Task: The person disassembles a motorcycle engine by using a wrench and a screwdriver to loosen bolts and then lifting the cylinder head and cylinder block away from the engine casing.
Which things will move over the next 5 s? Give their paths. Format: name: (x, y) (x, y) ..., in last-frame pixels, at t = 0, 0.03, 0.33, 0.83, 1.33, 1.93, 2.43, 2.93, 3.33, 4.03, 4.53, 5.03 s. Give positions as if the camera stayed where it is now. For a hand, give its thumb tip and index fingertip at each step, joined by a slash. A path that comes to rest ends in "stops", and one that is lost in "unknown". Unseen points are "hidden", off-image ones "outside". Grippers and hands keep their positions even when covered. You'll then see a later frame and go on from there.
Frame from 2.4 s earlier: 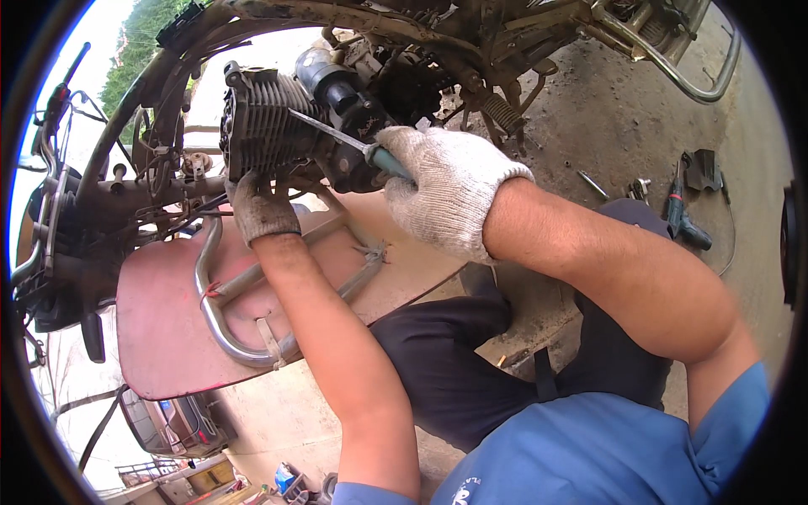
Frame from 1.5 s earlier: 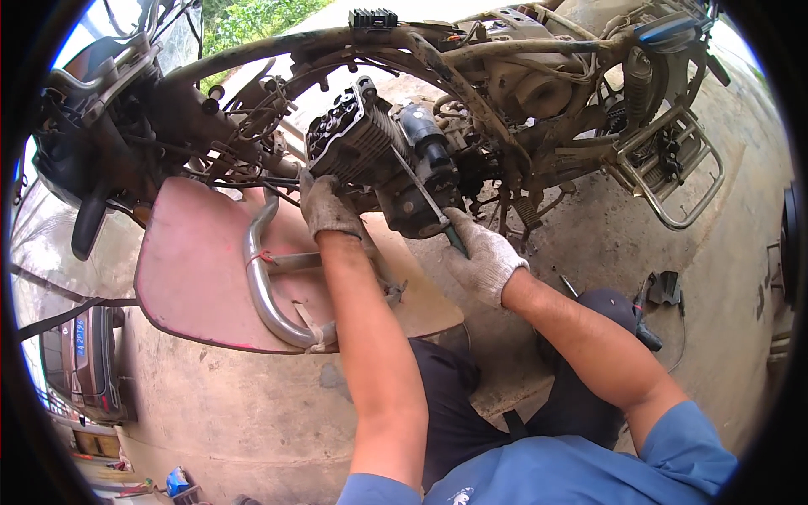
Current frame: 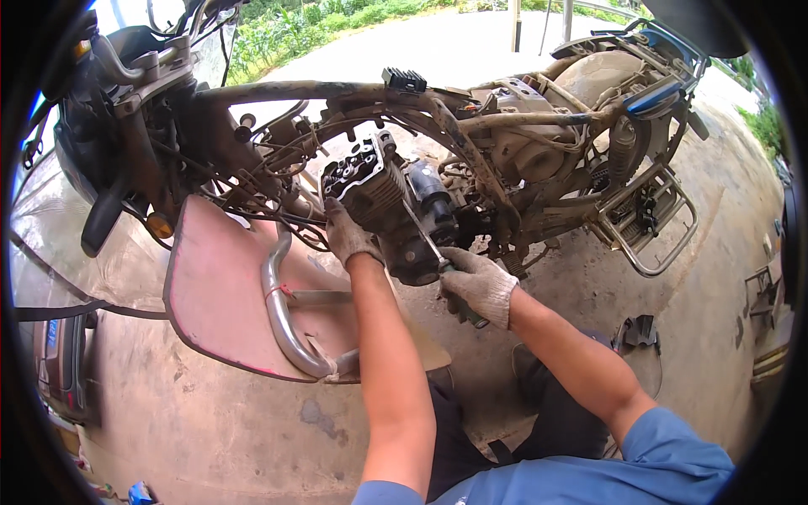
green-handled screwdriver: (439, 258) (438, 256) (437, 255) (426, 258) (416, 262) (418, 256) (423, 299) (389, 278) (386, 277) (435, 266) (476, 257) (461, 225)
left hand: (328, 198)/(346, 194) (323, 200)/(339, 196) (330, 188)/(338, 190) (331, 192)/(341, 181) (316, 196)/(332, 187) (323, 196)/(338, 195) (316, 198)/(332, 197) (327, 194)/(341, 195) (333, 194)/(344, 193) (328, 195)/(339, 194) (330, 191)/(325, 193) (316, 186)/(340, 179)
right hand: (445, 275)/(436, 254) (443, 277)/(432, 256) (439, 272)/(425, 257) (434, 277)/(423, 258) (421, 280)/(415, 262) (425, 282)/(413, 259) (432, 314)/(421, 286) (395, 283)/(394, 267) (389, 275)/(393, 266) (385, 286)/(391, 275) (478, 275)/(468, 256) (444, 239)/(431, 240)

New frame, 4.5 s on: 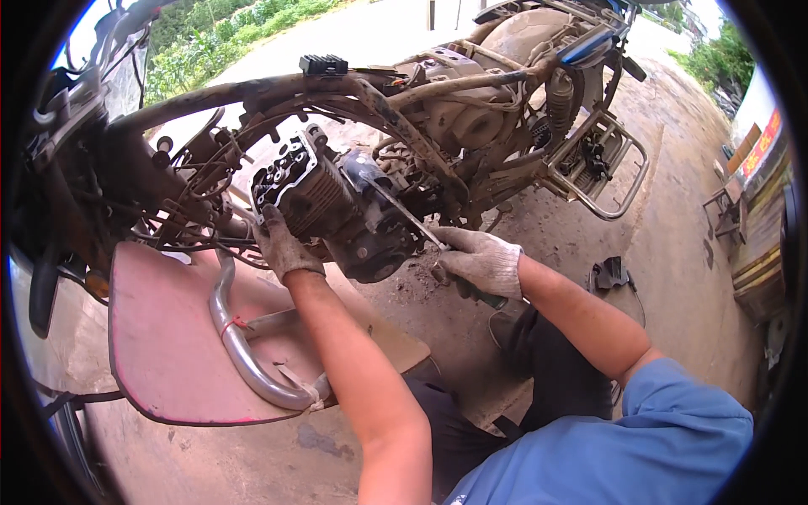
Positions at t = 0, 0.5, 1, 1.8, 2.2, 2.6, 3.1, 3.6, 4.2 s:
green-handled screwdriver: (436, 241) (399, 216) (372, 208) (384, 213) (466, 347) (481, 373) (478, 381) stops
finned metal cylinder head: (297, 181) (287, 189) (283, 191) (291, 190) (292, 185) (294, 183) (297, 175) (296, 179) (287, 180)
left hand: (265, 206)/(261, 209) (251, 204)/(274, 191) (248, 205)/(270, 189) (257, 204)/(278, 190) (260, 200)/(277, 188) (260, 202)/(272, 192) (261, 204)/(266, 201) stops
right hand: (440, 260)/(425, 242) (395, 231)/(381, 235) (369, 229)/(360, 230) (375, 222)/(368, 220) (469, 364)/(471, 357) (480, 375)/(483, 372) (310, 146)/(323, 141) (315, 151)/(318, 157) (312, 146)/(312, 152)

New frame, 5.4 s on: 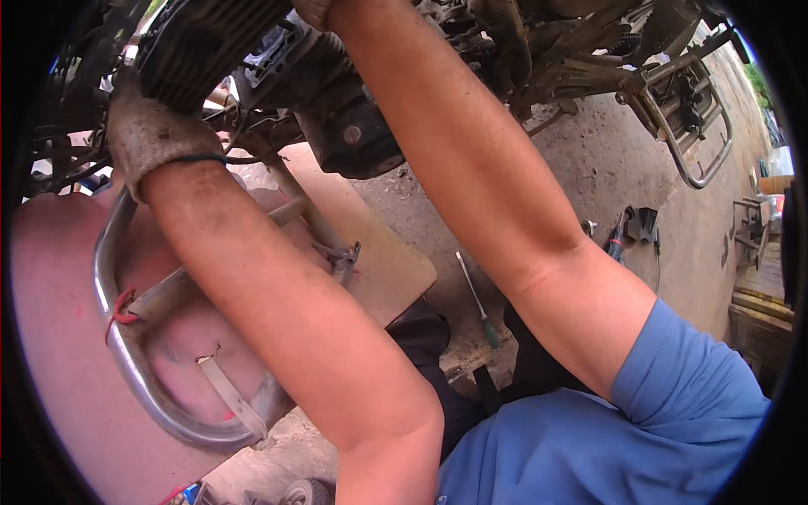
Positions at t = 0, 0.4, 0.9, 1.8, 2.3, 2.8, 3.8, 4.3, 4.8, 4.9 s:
finned metal cylinder head: (208, 44) (227, 30) (405, 104) (596, 254) (544, 239) (512, 241) (513, 250) (518, 255) (525, 262) (528, 263)
left hand: (158, 49)/(183, 38) (144, 78)/(172, 54) (283, 234)/(217, 142) (384, 293)/(488, 106) (402, 203)/(464, 162) (378, 212)/(423, 177) (382, 216)/(426, 187) (493, 248)/(445, 190) (463, 224)/(447, 214) (378, 196)/(428, 202)
right hand: outside outside (580, 43)/(506, 4) (521, 329)/(570, 235) (673, 225)/(586, 172) (641, 216)/(560, 182) (591, 272)/(546, 185) (582, 301)/(560, 193) (573, 317)/(571, 196) (578, 324)/(577, 197)

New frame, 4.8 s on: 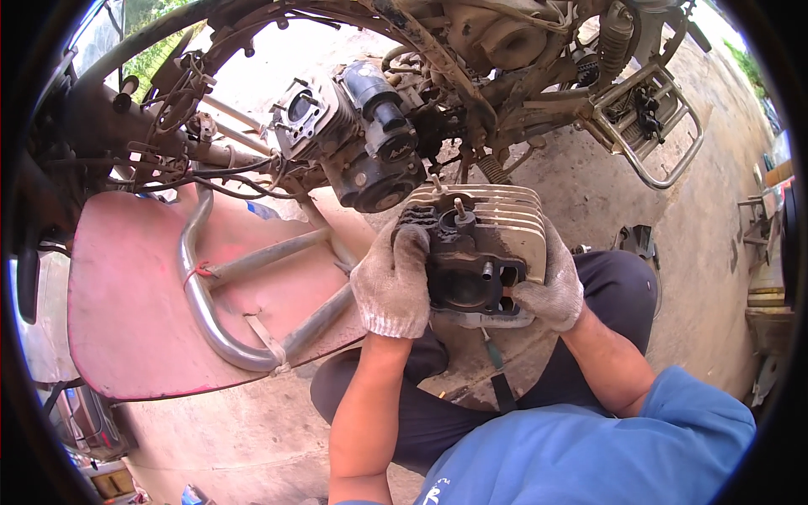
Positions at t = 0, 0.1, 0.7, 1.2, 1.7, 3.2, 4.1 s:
left hand: (415, 226)/(416, 227) (366, 214)/(406, 222) (387, 226)/(415, 210) (394, 230)/(416, 218) (397, 227)/(422, 217) (382, 233)/(413, 216) (386, 229)/(415, 217)
right hand: (512, 293)/(514, 209) (514, 296)/(516, 207) (534, 239)/(499, 220) (519, 231)/(486, 229) (518, 236)/(488, 231) (522, 246)/(494, 226) (522, 241)/(494, 236)

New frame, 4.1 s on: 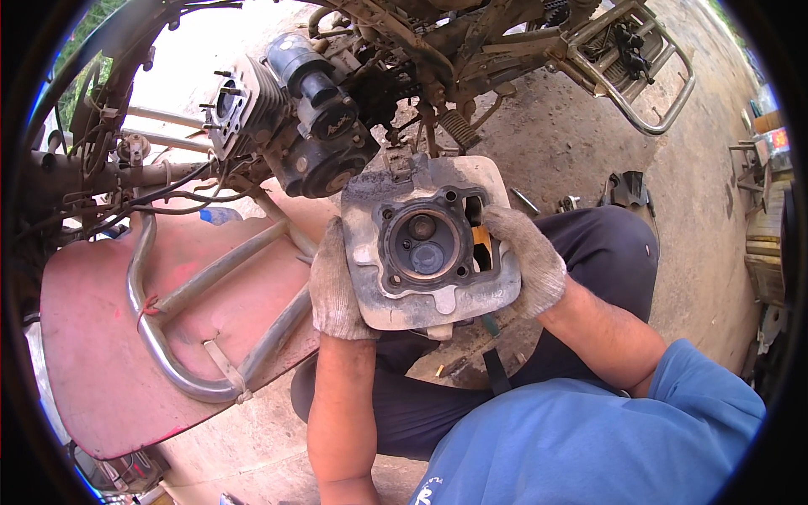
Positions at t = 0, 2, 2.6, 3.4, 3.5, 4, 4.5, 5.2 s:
finned metal cylinder head: (431, 244) (402, 230) (427, 227) (425, 301) (425, 297) (411, 264) (408, 252) (407, 251)
left hand: (334, 219)/(367, 197) (355, 202)/(389, 188) (321, 222)/(359, 198) (383, 280)/(368, 237) (351, 269)/(350, 220) (302, 249)/(328, 218) (339, 240)/(348, 227) (310, 242)/(340, 225)
right hand: (492, 214)/(459, 209) (446, 223)/(429, 213) (484, 241)/(462, 193) (488, 369)/(485, 241) (495, 329)/(458, 223) (456, 280)/(418, 253) (436, 314)/(458, 219) (440, 310)/(461, 215)

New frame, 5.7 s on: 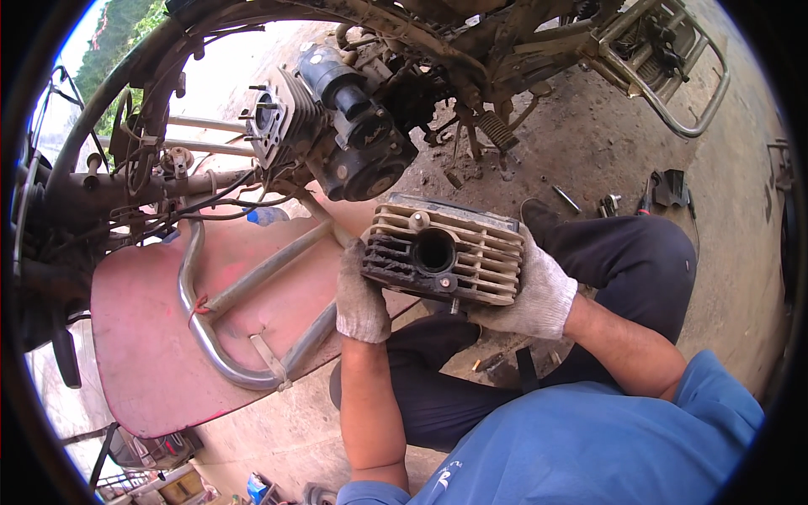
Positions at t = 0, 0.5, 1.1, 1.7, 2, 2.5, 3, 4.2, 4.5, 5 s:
finned metal cylinder head: (444, 252) (444, 260) (439, 194) (682, 227) (680, 293) (699, 256) (691, 238) (693, 237) (693, 233) (682, 244)
left hand: (364, 244)/(378, 229) (354, 244)/(381, 223) (404, 220)/(402, 180) (372, 203)/(403, 189) (386, 208)/(407, 203) (408, 201)/(426, 201) (421, 204)/(429, 206) (438, 238)/(430, 225) (439, 251)/(432, 233) (513, 257)/(507, 246)
right hand: (471, 312)/(492, 226) (473, 310)/(492, 222) (512, 289)/(532, 155) (685, 268)/(709, 231) (684, 290)/(693, 289) (702, 252)/(713, 247) (691, 237)/(706, 227) (687, 228)/(714, 211) (697, 245)/(716, 237) (716, 169)/(703, 175)

